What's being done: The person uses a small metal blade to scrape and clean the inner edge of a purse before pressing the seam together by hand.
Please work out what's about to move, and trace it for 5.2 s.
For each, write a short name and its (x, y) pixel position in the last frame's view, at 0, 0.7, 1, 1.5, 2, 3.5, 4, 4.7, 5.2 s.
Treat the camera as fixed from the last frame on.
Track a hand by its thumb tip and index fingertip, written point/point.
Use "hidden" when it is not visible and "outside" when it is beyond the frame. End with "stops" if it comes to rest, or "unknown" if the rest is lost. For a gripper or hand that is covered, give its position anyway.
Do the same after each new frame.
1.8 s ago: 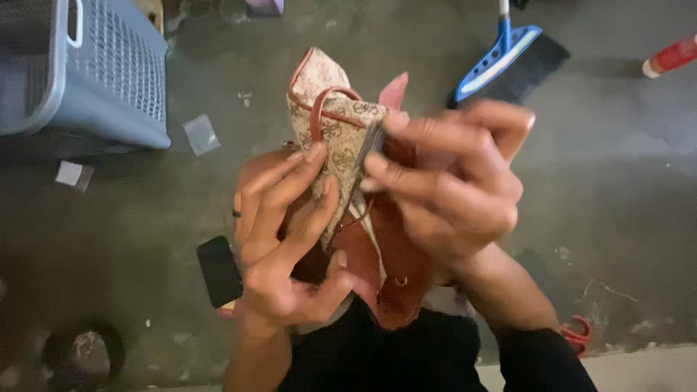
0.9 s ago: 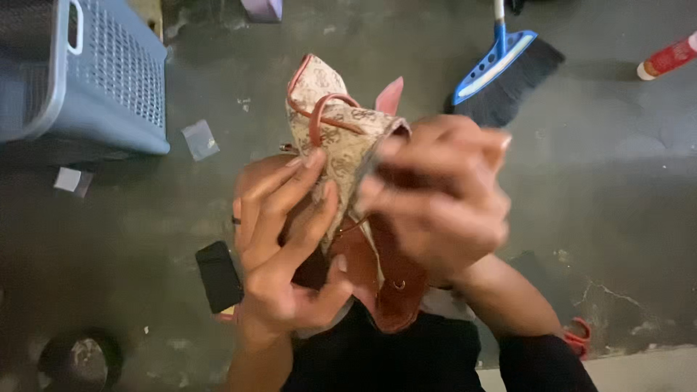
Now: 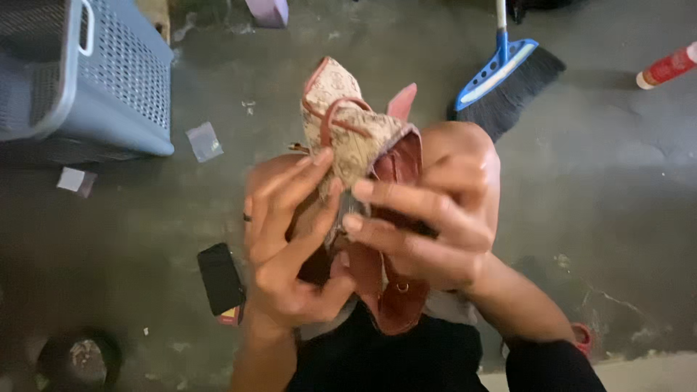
beige patterned purse with red-brown trim: (360, 185) (365, 184) (363, 182) (372, 177) (391, 173) (379, 164) (373, 168) (365, 175) (366, 174)
small flat gray scraping blade: (346, 210) (355, 201) (367, 176) (479, 190) (498, 225) (384, 132) (370, 179) (372, 170) (365, 176)
left hand: (345, 248)/(347, 182) (351, 246)/(349, 180) (350, 249)/(347, 181) (353, 248)/(349, 183) (386, 215)/(368, 183) (354, 199)/(349, 181) (354, 207)/(350, 200) (346, 204)/(348, 199) (345, 207)/(347, 201)
right hand: (390, 190)/(364, 197) (402, 199)/(361, 203) (400, 182)/(374, 190) (481, 216)/(466, 204) (495, 248)/(500, 236) (404, 142)/(383, 149) (382, 191)/(371, 190) (365, 169)/(370, 182) (376, 162)/(368, 180)

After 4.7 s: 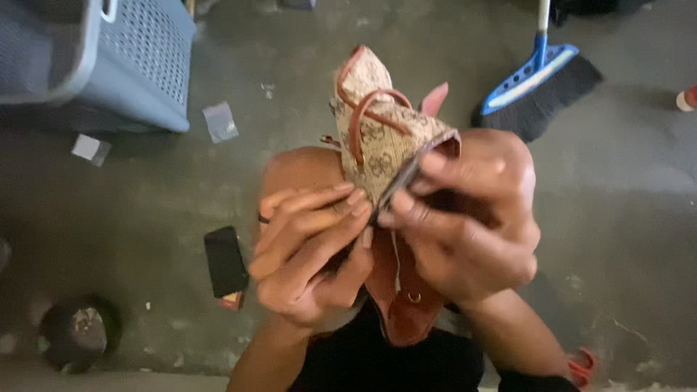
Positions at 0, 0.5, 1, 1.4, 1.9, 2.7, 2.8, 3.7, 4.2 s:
small flat gray scraping blade: (400, 184) (392, 191) (391, 190) (409, 175) (403, 184) (392, 196) (429, 156) (399, 200) (435, 148)
left hand: (366, 217)/(369, 213) (364, 219)/(368, 214) (363, 221)/(366, 216) (368, 225)/(372, 218) (366, 230)/(370, 221) (369, 233)/(370, 224) (368, 230)/(372, 222) stops
right hand: (393, 182)/(397, 197) (407, 177)/(395, 196) (409, 190)/(388, 202) (404, 158)/(401, 192) (419, 175)/(402, 194) (394, 147)/(401, 186) (427, 178)/(415, 189) (421, 189)/(401, 192) (397, 178)/(417, 177)

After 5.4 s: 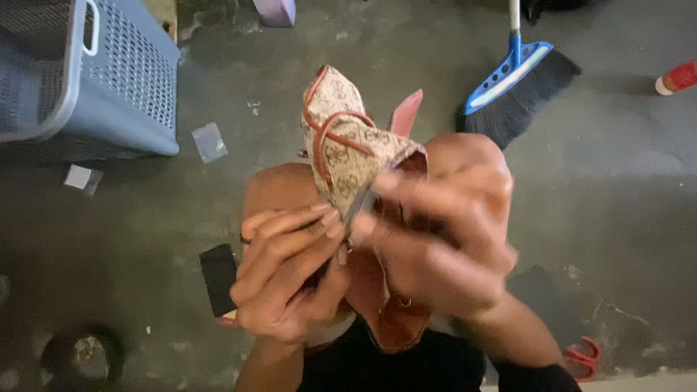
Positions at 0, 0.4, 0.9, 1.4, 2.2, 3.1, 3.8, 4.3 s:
small flat gray scraping blade: (360, 205) (444, 138) (431, 151) (411, 171) (416, 157) (410, 153) (501, 140) (419, 208)
left hand: (345, 239)/(344, 232) (343, 247)/(339, 230) (342, 248)/(357, 211) (344, 248)/(372, 208) (335, 248)/(366, 205) (336, 246)/(366, 200) (338, 255)/(363, 208) (334, 258)/(361, 220)
right hand: (383, 171)/(365, 203) (430, 172)/(443, 167) (422, 178)/(436, 158) (402, 168)/(416, 180) (406, 168)/(405, 186) (401, 159)/(412, 171) (494, 180)/(507, 163) (411, 241)/(439, 219)

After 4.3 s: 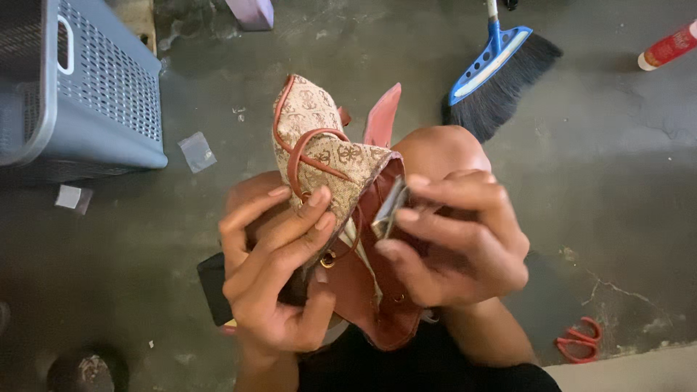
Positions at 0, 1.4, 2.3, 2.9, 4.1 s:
beige patterned purse with red-brown trim: (346, 207) (368, 198) (362, 195) (363, 196) (367, 204)
small flat gray scraping blade: (389, 208) (446, 192) (451, 198) (430, 210) (439, 204)
left hand: (310, 264)/(332, 224) (354, 190)/(352, 154) (319, 149)/(332, 134) (324, 166)/(333, 145) (347, 182)/(345, 163)
right hand: (383, 241)/(409, 217) (423, 213)/(469, 200) (437, 225)/(471, 193) (417, 236)/(448, 212) (416, 220)/(438, 209)

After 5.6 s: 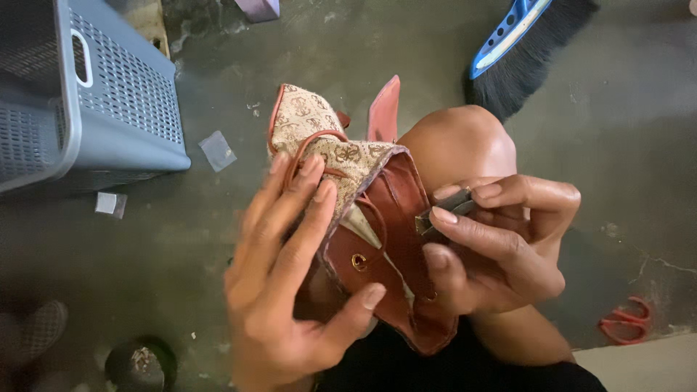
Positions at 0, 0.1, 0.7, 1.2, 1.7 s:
small flat gray scraping blade: (446, 210) (447, 209) (419, 270) (372, 251) (365, 241)
left hand: (376, 279)/(329, 192) (376, 275)/(331, 195) (336, 271)/(344, 218) (348, 283)/(358, 213) (344, 277)/(357, 210)
right hand: (436, 229)/(447, 216) (438, 223)/(446, 221) (422, 282)/(442, 256) (382, 255)/(403, 241) (371, 242)/(388, 233)

